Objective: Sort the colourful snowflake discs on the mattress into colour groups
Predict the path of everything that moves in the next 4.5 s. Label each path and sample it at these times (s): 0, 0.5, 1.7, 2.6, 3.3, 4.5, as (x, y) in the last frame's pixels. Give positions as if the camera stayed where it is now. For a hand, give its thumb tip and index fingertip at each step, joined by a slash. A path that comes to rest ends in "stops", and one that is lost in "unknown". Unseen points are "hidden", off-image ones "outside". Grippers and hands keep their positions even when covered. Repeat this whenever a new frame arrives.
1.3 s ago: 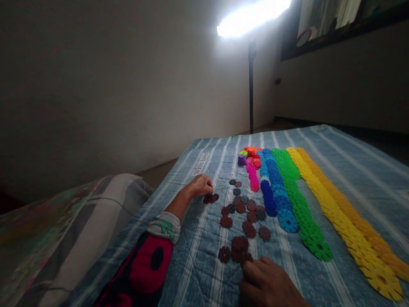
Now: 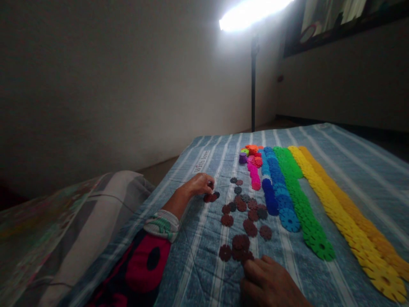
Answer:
brown snowflake disc: (210, 185) (210, 184) (215, 182) (218, 180) (238, 168) (238, 170)
left hand: (211, 193)/(212, 192) (210, 192)/(212, 192) (215, 187)/(217, 187) (220, 189)/(222, 183) (237, 172)/(238, 171) (230, 184)/(235, 176)
right hand: (242, 282)/(250, 295) (241, 281)/(249, 295) (241, 282)/(249, 295) (241, 285)/(250, 296) (235, 273)/(244, 282) (238, 281)/(249, 294)

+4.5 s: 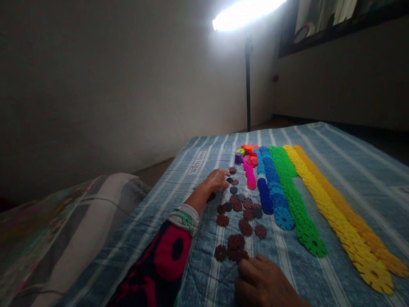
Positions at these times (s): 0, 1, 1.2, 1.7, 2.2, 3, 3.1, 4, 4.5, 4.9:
black snowflake disc: (230, 180) hidden hidden hidden (211, 192) (212, 195) (212, 195) (214, 194) (218, 185) (222, 178)
black snowflake disc: (234, 190) (234, 191) (234, 192) (225, 193) (213, 195) (209, 195) stops
left hand: (226, 184)/(231, 177) (235, 192)/(231, 192) (233, 191)/(231, 192) (210, 196)/(209, 199) (209, 196)/(208, 199) (206, 204)/(205, 206) (206, 205)/(205, 207) (211, 199)/(211, 199) (215, 196)/(213, 197) (220, 182)/(221, 181)
right hand: (233, 282)/(244, 294) (236, 287)/(243, 295) (238, 290)/(244, 296) (232, 286)/(243, 296) stops

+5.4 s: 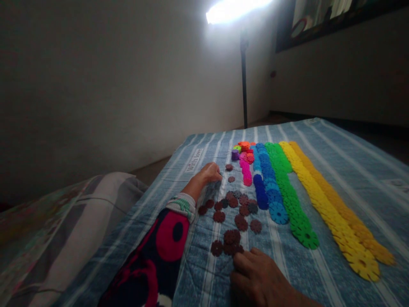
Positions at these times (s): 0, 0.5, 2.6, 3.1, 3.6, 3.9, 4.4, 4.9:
black snowflake disc: (224, 203) (224, 203) (225, 202) (225, 203) (220, 197) (217, 197) (213, 189) hidden
left hand: (218, 178)/(217, 180) (222, 178)/(221, 175) (227, 204)/(224, 203) (227, 207)/(224, 204) (218, 195)/(221, 195) (216, 195)/(218, 196) (213, 190)/(215, 190) (202, 184)/(209, 178)

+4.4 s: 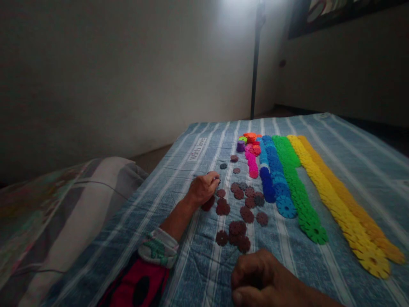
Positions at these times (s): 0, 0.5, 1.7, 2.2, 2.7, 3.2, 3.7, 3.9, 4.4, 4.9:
black snowflake disc: (217, 179) hidden (207, 175) stops
black snowflake disc: (243, 186) (243, 186) (243, 186) (243, 186) (243, 186) (243, 186) (242, 184) (238, 183) (231, 179) hidden
left hand: (216, 180)/(219, 180) (205, 174)/(212, 168) (238, 197)/(235, 192) (238, 199)/(234, 192) (232, 189)/(234, 185) (232, 187)/(232, 184) (242, 189)/(245, 185) (238, 187)/(238, 185) (234, 180)/(237, 176) (248, 199)/(250, 197)
right hand: outside/(244, 304) (231, 306)/(238, 303) outside/(238, 305) outside/(237, 305) outside/(238, 305) outside/(240, 303) outside/(235, 305) stops

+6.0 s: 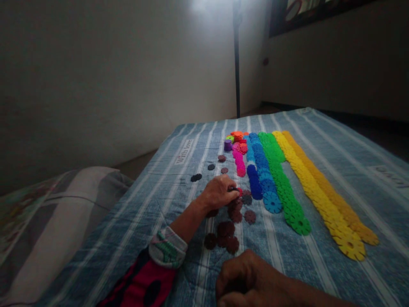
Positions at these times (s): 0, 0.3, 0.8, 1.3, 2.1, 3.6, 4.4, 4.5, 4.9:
black snowflake disc: (198, 177) (198, 177) hidden hidden hidden hidden (199, 177) (199, 177) (205, 168)
black snowflake disc: (194, 178) (194, 178) (194, 178) (194, 178) (194, 178) hidden (196, 176) (197, 176) (203, 167)
black snowflake disc: hidden hidden (216, 182) (216, 181) (215, 183) (212, 167) stops
black snowflake disc: (240, 192) (236, 191) (211, 176) hidden hidden hidden hidden hidden hidden
left hand: (237, 194)/(234, 194) (233, 194)/(235, 194) (210, 174)/(212, 173) (220, 186)/(217, 179) (215, 185)/(216, 183) (211, 170)/(212, 163) (197, 180)/(200, 179) (197, 180)/(200, 179) (204, 172)/(204, 172)

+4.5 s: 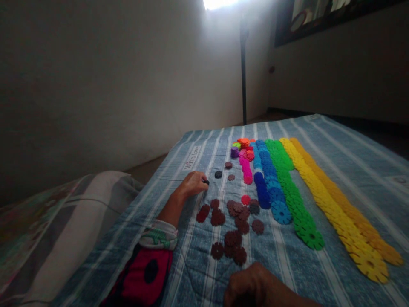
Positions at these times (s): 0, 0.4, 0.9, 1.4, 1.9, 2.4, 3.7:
black snowflake disc: (206, 182) (212, 174) hidden hidden hidden hidden hidden
black snowflake disc: (204, 182) (211, 173) hidden hidden hidden hidden hidden
black snowflake disc: (254, 208) (254, 208) (254, 208) (256, 208) (257, 208) (248, 194) (219, 174)
left hand: (205, 186)/(207, 185) (211, 178)/(211, 178) (224, 175)/(226, 169) (256, 212)/(254, 207) (255, 212)/(255, 207) (246, 198)/(245, 194) (244, 202)/(242, 199)

